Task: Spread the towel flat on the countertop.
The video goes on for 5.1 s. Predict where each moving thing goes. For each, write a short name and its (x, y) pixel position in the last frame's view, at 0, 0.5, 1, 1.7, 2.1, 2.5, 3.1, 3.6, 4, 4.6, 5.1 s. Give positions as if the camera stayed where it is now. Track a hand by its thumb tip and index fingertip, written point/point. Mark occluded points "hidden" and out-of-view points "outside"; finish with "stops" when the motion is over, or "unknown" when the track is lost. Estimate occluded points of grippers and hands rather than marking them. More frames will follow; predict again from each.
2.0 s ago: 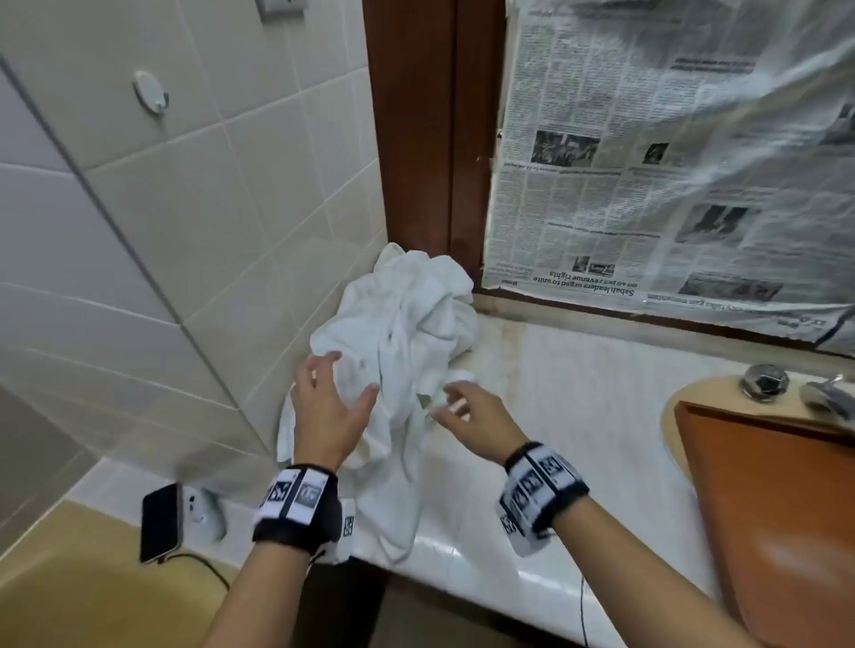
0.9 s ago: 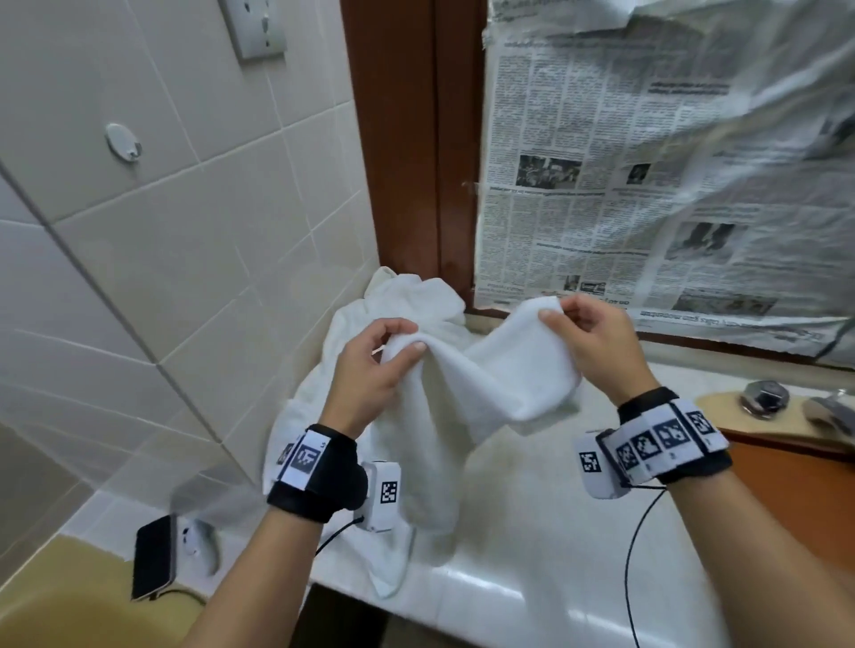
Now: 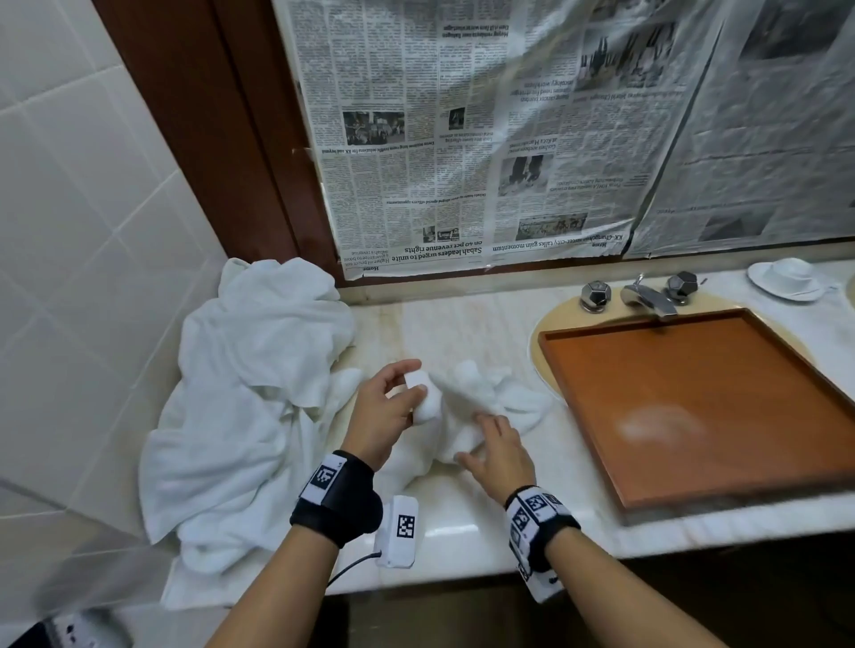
white hand towel: (457, 417) (445, 423) (466, 422) (459, 460) (453, 488) (470, 459) (448, 459) (451, 517) (463, 597) (457, 532) (484, 472)
left hand: (420, 388)/(420, 366) (403, 443)/(396, 422) (470, 372)/(451, 359) (431, 396)/(424, 392) (432, 444)/(428, 435) (475, 357)/(461, 355) (360, 324)/(362, 342) (406, 482)/(397, 513) (405, 488)/(397, 510) (316, 343)/(322, 353) (319, 258)/(313, 267)
right hand: (455, 456)/(473, 422) (504, 406)/(512, 391) (502, 391)/(503, 374) (519, 407)/(518, 411) (481, 406)/(482, 408) (470, 355)/(475, 337) (519, 390)/(518, 394) (505, 493)/(511, 507) (532, 477)/(538, 493) (605, 338)/(619, 355) (641, 253)/(643, 257)

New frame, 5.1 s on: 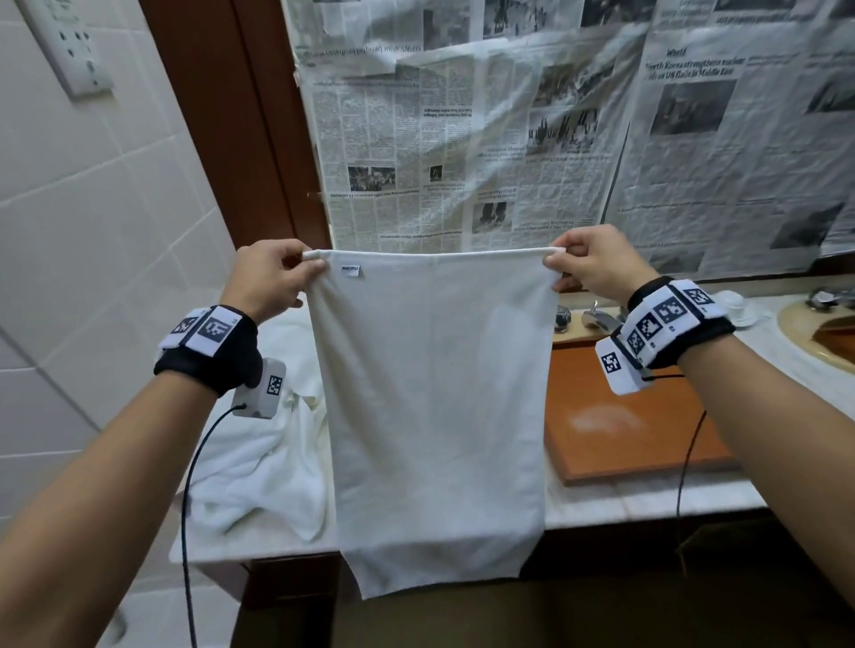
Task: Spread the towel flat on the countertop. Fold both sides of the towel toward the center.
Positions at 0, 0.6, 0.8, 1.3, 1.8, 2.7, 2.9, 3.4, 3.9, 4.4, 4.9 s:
white hand towel: (436, 414) (431, 414) (434, 407) (445, 408) (434, 412) (429, 421) (429, 425) (429, 418) (439, 409) (453, 413) (451, 405)
left hand: (323, 256)/(318, 263) (316, 257)/(312, 269) (329, 270)/(329, 278) (362, 295)/(363, 297) (362, 326)/(364, 331) (416, 371)/(412, 362) (402, 376)/(394, 361) (411, 358)/(406, 345) (433, 341)/(424, 333) (490, 340)/(480, 339) (471, 328)/(471, 327)
right hand: (545, 258)/(548, 261) (529, 245)/(537, 251) (520, 259)/(526, 264) (500, 288)/(505, 290) (478, 316)/(479, 319) (423, 371)/(425, 362) (440, 374)/(445, 360) (432, 357)/(432, 344) (487, 343)/(493, 343) (488, 364)/(497, 364) (484, 345)/(488, 345)

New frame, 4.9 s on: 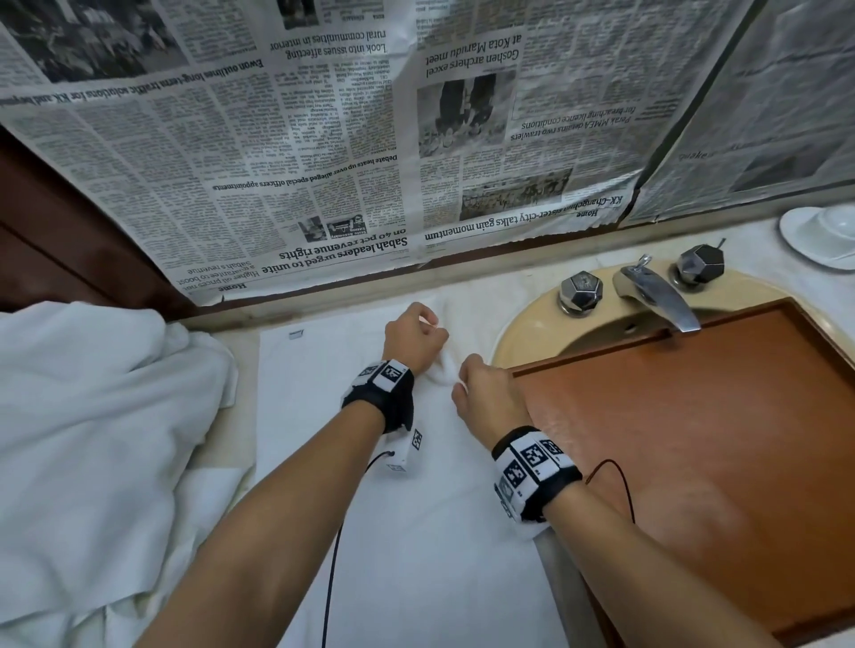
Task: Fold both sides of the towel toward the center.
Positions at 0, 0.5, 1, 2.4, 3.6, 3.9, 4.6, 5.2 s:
white hand towel: (414, 501) (407, 508) (333, 531) (369, 498) (380, 517) (379, 538) (387, 572) (360, 582)
left hand: (436, 333)/(435, 329) (430, 338)/(429, 331) (301, 353)/(303, 337) (291, 372)/(298, 352) (324, 424)/(319, 391) (328, 456)/(320, 416) (342, 489)/(329, 505) (311, 505)/(322, 509)
right hand: (462, 379)/(468, 372) (461, 420)/(467, 427) (367, 448)/(382, 457) (383, 437)/(388, 418) (392, 404)/(394, 368) (394, 490)/(392, 445) (398, 561)/(405, 563) outside/(333, 634)

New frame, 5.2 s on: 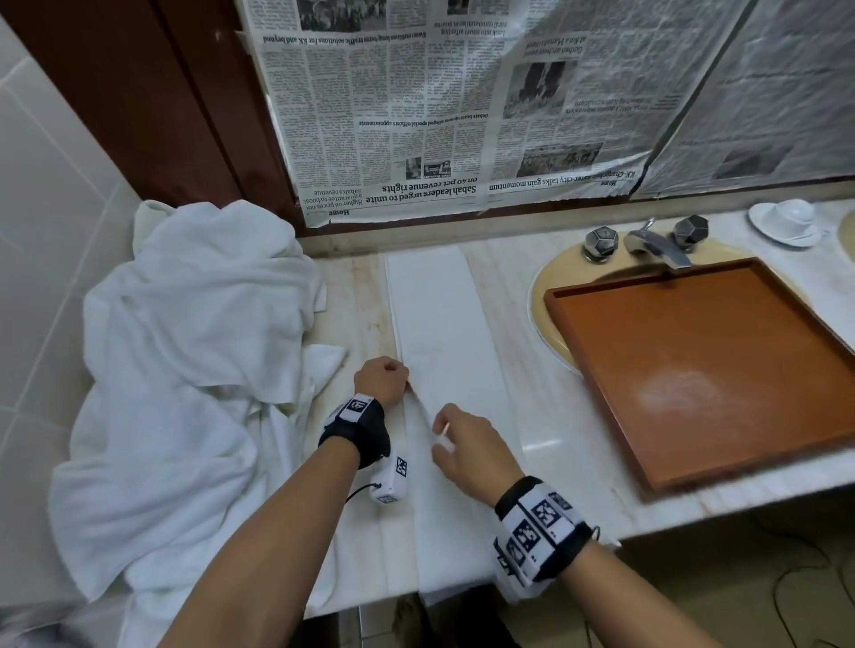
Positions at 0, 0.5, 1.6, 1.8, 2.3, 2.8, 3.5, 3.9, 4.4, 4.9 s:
white hand towel: (448, 414) (453, 425) (458, 421) (461, 409) (466, 417) (465, 415) (474, 415) (474, 413) (473, 418) (468, 430)
left hand: (402, 371)/(408, 377) (395, 395)/(402, 396) (421, 375)/(409, 346) (421, 354)/(406, 328) (436, 382)/(417, 350) (437, 397)/(423, 365) (439, 413)/(444, 398) (434, 424)/(441, 413) (431, 433)/(436, 426) (434, 458)/(433, 425)
right hand: (434, 445)/(437, 432) (433, 509)/(426, 491) (458, 362)/(457, 334) (460, 341)/(457, 316) (467, 374)/(470, 345) (479, 394)/(480, 363) (506, 445)/(508, 437) (502, 466)/(506, 460) (457, 598)/(460, 579) (508, 483)/(510, 478)

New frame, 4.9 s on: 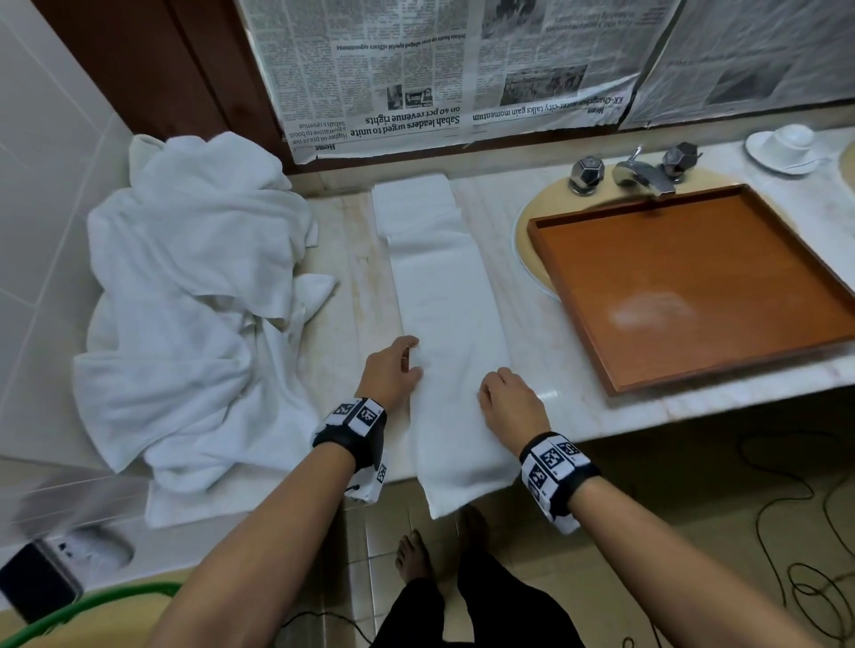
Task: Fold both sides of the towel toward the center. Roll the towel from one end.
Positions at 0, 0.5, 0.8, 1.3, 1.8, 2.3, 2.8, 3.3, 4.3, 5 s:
white hand towel: (448, 345) (453, 339) (455, 339) (451, 337) (450, 336) (450, 331) (450, 335) (442, 295) (447, 295) (452, 299)
left hand: (416, 370)/(415, 343) (417, 374)/(413, 346) (418, 374)/(412, 347) (418, 377)/(411, 352) (422, 383)/(412, 353) (415, 375)/(403, 344) (443, 346)/(432, 327) (430, 289)/(417, 269) (423, 363)/(406, 336) (458, 414)/(446, 384)
right hand: (483, 390)/(487, 388) (501, 380)/(501, 385) (514, 378)/(514, 386) (504, 375)/(506, 377) (500, 366)/(500, 333) (488, 361)/(490, 329) (459, 339)/(455, 318) (455, 291)/(455, 276) (490, 346)/(489, 316) (500, 407)/(502, 377)

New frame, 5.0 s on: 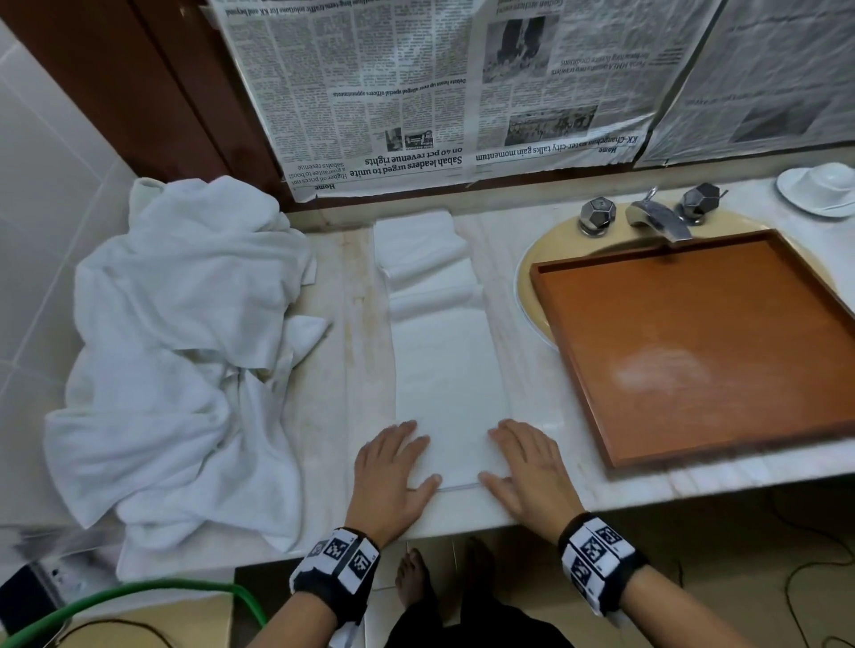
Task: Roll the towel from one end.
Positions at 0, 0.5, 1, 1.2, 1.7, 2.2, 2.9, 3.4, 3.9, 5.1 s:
left hand: (440, 480)/(431, 443) (433, 469)/(436, 461) (426, 454)/(428, 439) (424, 478)/(435, 469) (438, 452)/(432, 446) (449, 477)/(432, 464) (419, 442)/(419, 431) (451, 486)/(440, 467) (428, 451)/(426, 445) (436, 445)/(439, 436)
right hand: (487, 474)/(491, 438) (491, 466)/(497, 463) (504, 445)/(494, 439) (501, 474)/(506, 468) (503, 438)/(493, 424) (504, 486)/(500, 462) (489, 439)/(495, 437) (499, 451)/(491, 438) (491, 472)/(494, 450) (492, 455)/(487, 430)

